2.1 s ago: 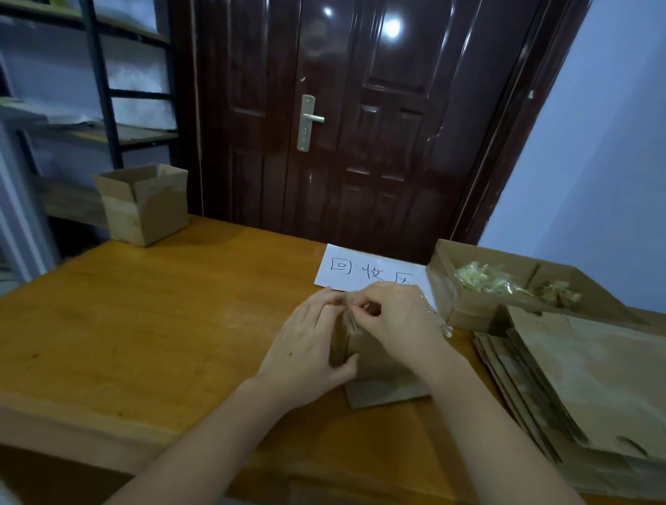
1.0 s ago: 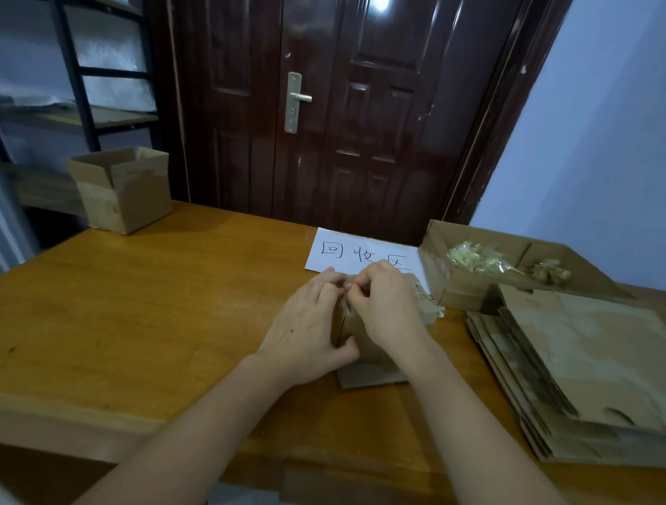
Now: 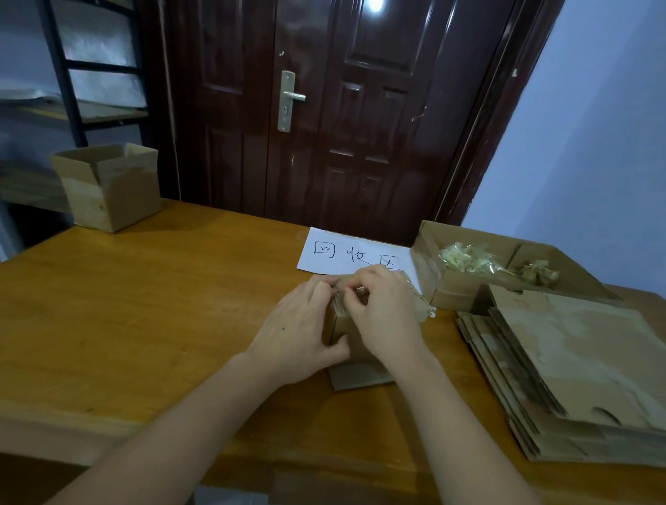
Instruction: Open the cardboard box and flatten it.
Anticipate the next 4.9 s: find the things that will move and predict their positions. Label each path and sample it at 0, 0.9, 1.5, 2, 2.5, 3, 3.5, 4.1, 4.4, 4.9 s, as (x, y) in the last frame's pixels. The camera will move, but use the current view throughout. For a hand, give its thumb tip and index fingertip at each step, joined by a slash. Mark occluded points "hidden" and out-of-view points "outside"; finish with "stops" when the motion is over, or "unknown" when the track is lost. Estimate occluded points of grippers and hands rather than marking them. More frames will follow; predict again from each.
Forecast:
small brown cardboard box: (360, 339) (370, 334) (371, 336) (372, 337) (374, 335) (384, 331) stops
strip of clear packing tape: (346, 294) (367, 287) (359, 290) (353, 287) (357, 287) (396, 277) (394, 291) (406, 290) (406, 285) (400, 289)
left hand: (351, 335)/(339, 296) (358, 337)/(345, 287) (359, 336)/(346, 291) (360, 337)/(351, 294) (360, 337)/(352, 291) (367, 338)/(355, 291) (366, 340)/(365, 292) (368, 339)/(363, 297) (370, 339)/(363, 297) (375, 337)/(363, 300)
right hand: (346, 282)/(345, 289) (373, 278)/(373, 282) (361, 278)/(364, 290) (353, 291)/(350, 292) (360, 280)/(358, 291) (405, 266)/(408, 273) (390, 287)/(381, 285) (403, 287)/(387, 266) (418, 278)/(403, 265) (400, 288)/(393, 280)

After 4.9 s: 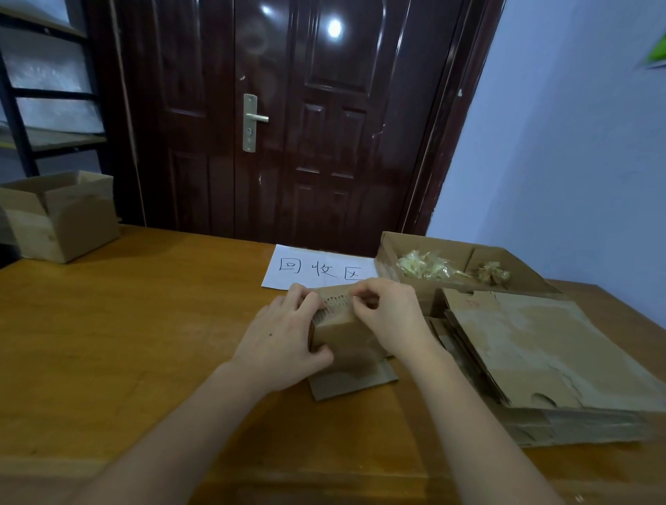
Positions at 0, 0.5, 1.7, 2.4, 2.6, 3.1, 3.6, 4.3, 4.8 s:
small brown cardboard box: (347, 338) (348, 337) (324, 334) (316, 321) (317, 321) (316, 321) (316, 320) (310, 316) (315, 325)
strip of clear packing tape: (356, 299) (401, 287) (394, 306) (353, 317) (358, 315) (352, 313) (343, 317) (336, 321) (407, 272)
left hand: (333, 347)/(322, 312) (358, 327)/(345, 295) (323, 324)/(327, 299) (340, 331)/(328, 288) (337, 332)/(331, 293) (338, 330)/(331, 292) (338, 333)/(327, 297) (338, 326)/(334, 288) (358, 335)/(335, 291)
right hand: (355, 297)/(349, 291) (411, 279)/(399, 274) (389, 304)/(383, 299) (350, 317)/(347, 306) (352, 315)/(350, 298) (356, 314)/(349, 305) (342, 320)/(350, 308) (342, 328)/(339, 328) (411, 277)/(404, 269)

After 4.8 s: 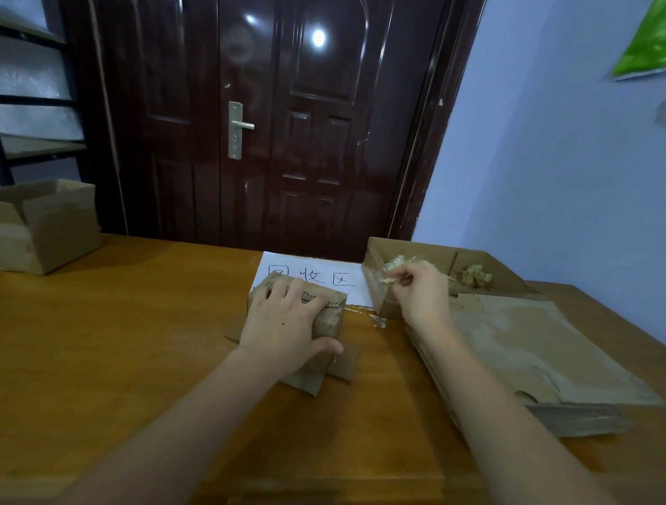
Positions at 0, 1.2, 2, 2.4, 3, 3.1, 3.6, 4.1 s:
strip of clear packing tape: (393, 277) (436, 275) (436, 275) hidden hidden hidden hidden hidden
left hand: (347, 340)/(323, 297) (322, 332)/(320, 290) (301, 327)/(289, 289) (303, 324)/(291, 292) (290, 329)/(293, 290) (281, 330)/(289, 299) (280, 361)/(292, 339) (304, 330)/(292, 272)
right hand: (397, 281)/(390, 274) (378, 270)/(373, 261) (308, 324)/(311, 294) (308, 328)/(313, 311) (318, 330)/(314, 291) (326, 330)/(316, 296) (308, 369)/(303, 328) (311, 370)/(303, 327)

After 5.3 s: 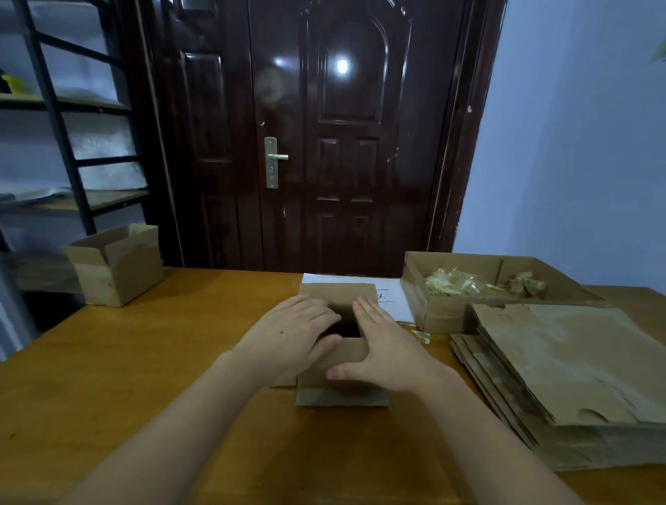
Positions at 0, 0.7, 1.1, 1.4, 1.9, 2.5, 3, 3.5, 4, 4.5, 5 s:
small brown cardboard box: (339, 349) (341, 347) (339, 348) (341, 348) (341, 346) (340, 339) (348, 349) (363, 363) (354, 342) (348, 341) (352, 352)
left hand: (339, 332)/(339, 314) (327, 312)/(314, 288) (323, 313)/(310, 289) (321, 313)/(309, 290) (324, 313)/(311, 289) (328, 327)/(297, 280) (333, 325)/(321, 291) (371, 338)/(384, 324) (330, 303)/(309, 305) (319, 308)/(295, 310) (334, 358)/(301, 309)
right hand: (325, 369)/(354, 297) (327, 365)/(352, 299) (326, 366)/(339, 320) (351, 353)/(366, 293) (371, 344)/(392, 299) (366, 309)/(391, 278) (369, 302)/(390, 278) (382, 310)/(381, 278) (391, 307)/(382, 271) (367, 336)/(392, 280) (366, 362)/(391, 300)

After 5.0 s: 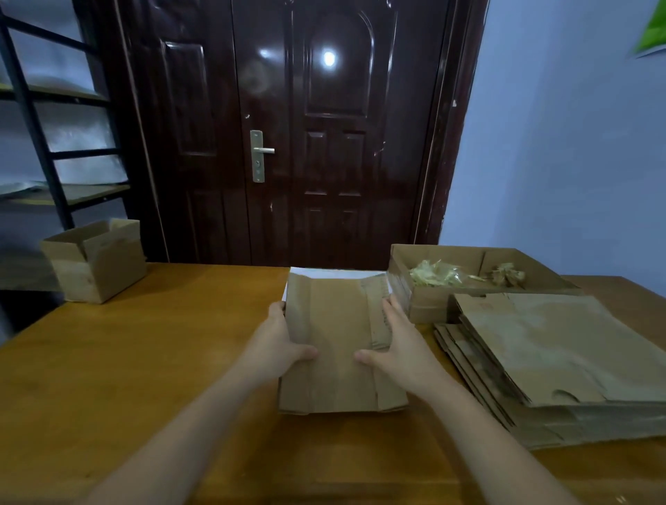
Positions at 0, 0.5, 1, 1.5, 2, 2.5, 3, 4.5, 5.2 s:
small brown cardboard box: (338, 343) (334, 362) (332, 362) (329, 367) (330, 373) (338, 380) (328, 377) (604, 310) (597, 347)
left hand: (320, 349)/(287, 302) (313, 346)/(293, 328) (314, 352)/(308, 326) (323, 357)/(308, 327) (324, 357)/(311, 329) (336, 365)/(320, 352) (317, 382)/(300, 341) (528, 312)/(488, 272) (536, 364)/(505, 333)
right hand: (352, 352)/(376, 291) (337, 369)/(357, 315) (342, 359)/(359, 330) (342, 360)/(354, 333) (343, 362)/(356, 336) (339, 366)/(368, 354) (344, 385)/(378, 382) (590, 326)/(601, 293) (582, 352)/(587, 343)

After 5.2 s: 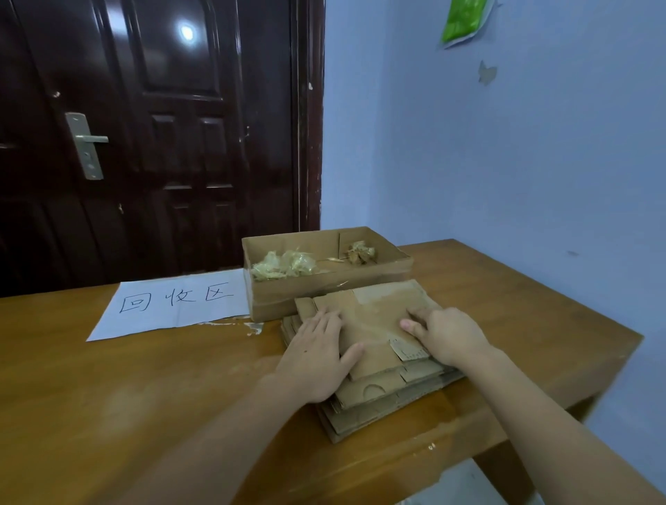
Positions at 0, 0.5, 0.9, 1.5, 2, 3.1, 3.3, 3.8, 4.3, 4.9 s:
small brown cardboard box: (377, 323) (373, 328) (352, 320) (151, 341) stops
small open cardboard box: outside outside outside outside outside outside outside outside outside (22, 368)
left hand: (360, 341)/(341, 314) (361, 343)/(343, 316) (301, 326)/(298, 293) (26, 337)/(21, 290) outside outside outside outside outside (9, 420)/(2, 346)
right hand: (402, 318)/(411, 307) (403, 319)/(409, 307) (346, 285)/(340, 265) (57, 320)/(67, 284) outside outside outside (21, 360)/(4, 361) outside/(8, 343) outside/(58, 354)

